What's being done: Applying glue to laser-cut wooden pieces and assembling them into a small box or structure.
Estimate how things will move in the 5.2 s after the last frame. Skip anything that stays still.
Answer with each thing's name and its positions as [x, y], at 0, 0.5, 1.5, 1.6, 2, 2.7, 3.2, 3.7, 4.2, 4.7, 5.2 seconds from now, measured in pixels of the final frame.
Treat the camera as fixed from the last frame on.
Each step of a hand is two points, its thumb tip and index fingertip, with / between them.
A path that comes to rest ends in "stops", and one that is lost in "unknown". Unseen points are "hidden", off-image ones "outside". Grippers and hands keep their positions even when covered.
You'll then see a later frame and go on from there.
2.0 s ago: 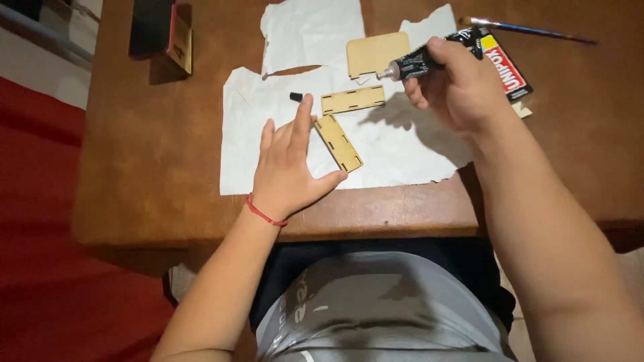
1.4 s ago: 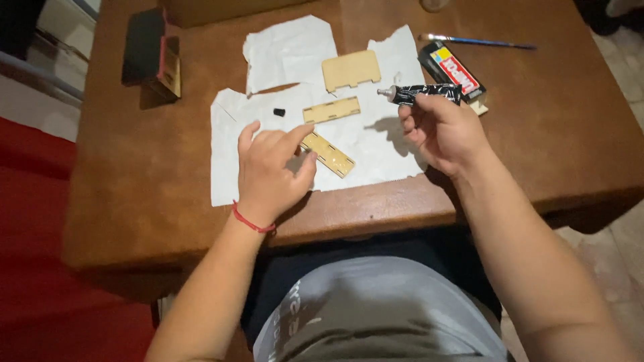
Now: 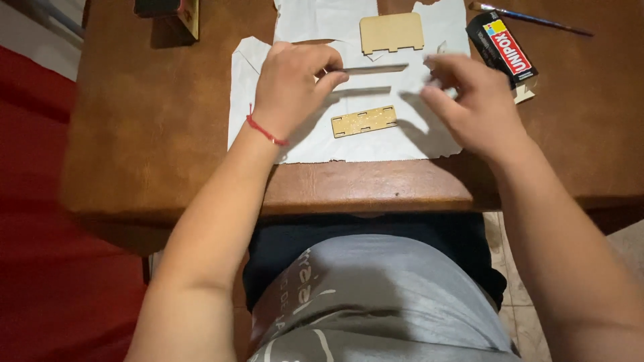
slotted wooden strip: [364, 122] [364, 122] hidden hidden hidden hidden [367, 124] [367, 106] [368, 108] [369, 111] [373, 117]
slotted wooden strip: [372, 69] [358, 97] [361, 120] [361, 119] [360, 119] [361, 120] [366, 120] [367, 103] [367, 105] [369, 107] [373, 113]
left hand: [343, 72]/[335, 81] [332, 107]/[331, 109] [338, 135]/[337, 108] [338, 136]/[337, 110] [337, 135]/[336, 115] [335, 125]/[336, 117] [339, 129]/[338, 115] [342, 115]/[339, 105] [337, 112]/[340, 108] [336, 114]/[341, 111] [373, 114]/[370, 113]
right hand: [427, 92]/[425, 64] [391, 102]/[388, 83] [394, 125]/[383, 117] [394, 125]/[382, 116] [394, 125]/[381, 117] [400, 112]/[381, 109] [387, 127]/[393, 116] [392, 108]/[397, 97] [396, 106]/[399, 93] [397, 107]/[399, 94] [387, 118]/[389, 109]

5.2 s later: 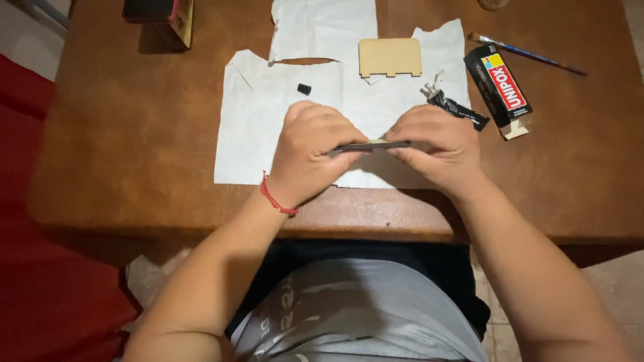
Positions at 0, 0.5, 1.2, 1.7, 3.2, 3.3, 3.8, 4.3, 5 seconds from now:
slotted wooden strip: [370, 148] [370, 152] [374, 148] [375, 150] [377, 158] [378, 158] [378, 159] [376, 159] [386, 145]
slotted wooden strip: [370, 145] [370, 149] [374, 144] [375, 146] [377, 155] [378, 155] [378, 155] [376, 156] [386, 142]
left hand: [371, 145]/[367, 146] [365, 143]/[364, 148] [348, 149]/[343, 144] [341, 147]/[341, 148] [363, 156]/[362, 151] [363, 155]/[362, 152] [364, 154]/[363, 154] [362, 154]/[363, 154] [347, 150]/[345, 139]
right hand: [384, 150]/[387, 141] [381, 150]/[384, 145] [392, 147]/[400, 136] [395, 150]/[401, 140] [376, 158]/[384, 154] [376, 158]/[383, 154] [375, 159]/[383, 154] [375, 160]/[382, 154] [389, 144]/[398, 136]

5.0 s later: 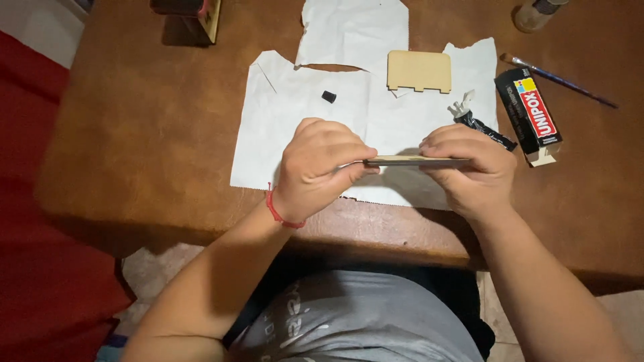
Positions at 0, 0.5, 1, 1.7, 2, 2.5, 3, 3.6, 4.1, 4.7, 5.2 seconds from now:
slotted wooden strip: [417, 163] [418, 164] [411, 147] [412, 135] [411, 140] [406, 136] [399, 124] [397, 127] [387, 127] [393, 135] [392, 136]
slotted wooden strip: [417, 160] [418, 160] [411, 145] [412, 136] [411, 141] [406, 135] [400, 119] [398, 123] [388, 125] [393, 131] [392, 132]
left hand: [376, 165]/[377, 154] [378, 169]/[378, 153] [379, 166]/[377, 128] [373, 163]/[375, 134] [367, 156]/[374, 147] [365, 147]/[370, 133] [359, 136]/[357, 117] [357, 136]/[357, 119] [349, 131]/[347, 102] [359, 133]/[360, 123] [359, 133]/[359, 127]
right hand: [417, 160]/[427, 153] [417, 161]/[427, 154] [420, 154]/[419, 145] [447, 127]/[469, 111] [442, 130]/[458, 118] [441, 128]/[454, 116] [444, 123]/[446, 113] [443, 124]/[449, 120] [432, 143]/[451, 98] [417, 139]/[421, 130] [418, 140]/[421, 134]

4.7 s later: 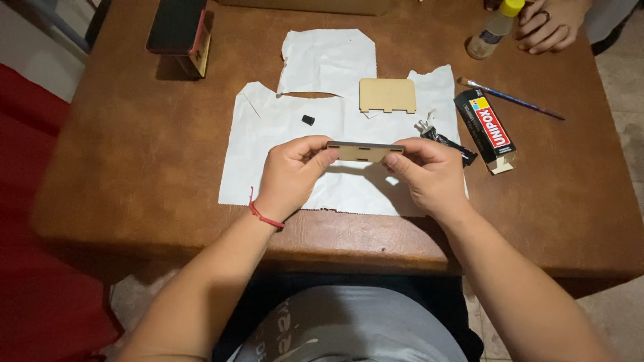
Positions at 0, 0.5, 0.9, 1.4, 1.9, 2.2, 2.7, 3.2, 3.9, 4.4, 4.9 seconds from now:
slotted wooden strip: [365, 153] [364, 154] [362, 154] [362, 151] [359, 160] [363, 165] [364, 166] [365, 168] [365, 166] [374, 153] [372, 154]
slotted wooden strip: [365, 150] [364, 151] [362, 151] [362, 149] [359, 157] [363, 162] [364, 163] [365, 165] [365, 163] [374, 150] [372, 153]
left hand: [335, 152]/[335, 144] [334, 152]/[335, 147] [333, 154]/[333, 148] [331, 150]/[333, 142] [343, 162]/[341, 151] [343, 163]/[343, 159] [343, 165]/[343, 162] [344, 165]/[343, 162] [342, 165]/[344, 161] [331, 161]/[328, 138] [335, 157]/[337, 146]
right hand: [387, 156]/[390, 148] [387, 157]/[390, 151] [386, 158]/[388, 152] [389, 153]/[394, 143] [388, 159]/[393, 149] [383, 165]/[388, 156] [387, 167]/[392, 163] [386, 167]/[391, 162] [385, 169]/[391, 162] [402, 146]/[416, 140] [401, 143]/[408, 141]

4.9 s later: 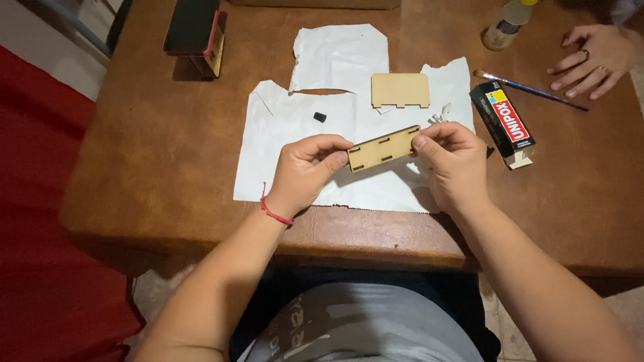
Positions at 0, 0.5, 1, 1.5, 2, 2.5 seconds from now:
slotted wooden strip: [384, 149] [388, 143] [380, 140] [378, 148] [366, 139] [365, 138]
slotted wooden strip: [384, 148] [387, 142] [378, 139] [376, 146] [365, 136] [363, 135]
left hand: [347, 153]/[349, 141] [351, 155]/[352, 135] [349, 156]/[343, 126] [350, 165]/[343, 134] [340, 149]/[339, 125] [329, 148]/[333, 144]
right hand: [414, 138]/[422, 135] [419, 132]/[430, 136] [406, 156]/[418, 116] [404, 166]/[411, 130] [398, 155]/[397, 127] [397, 151]/[394, 128]

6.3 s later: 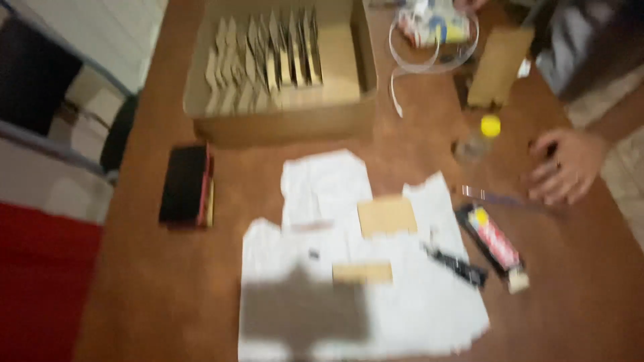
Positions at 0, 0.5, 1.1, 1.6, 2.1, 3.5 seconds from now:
left hand: [261, 352]/[267, 350] [252, 330]/[250, 329] [305, 232]/[297, 198] [302, 234]/[290, 197] [333, 56]/[316, 61] [296, 60]/[294, 64]
right hand: [452, 286]/[447, 296] [476, 318]/[474, 320] [375, 272]/[369, 234] [373, 290]/[361, 231] [385, 260]/[366, 241] [373, 264]/[370, 247]

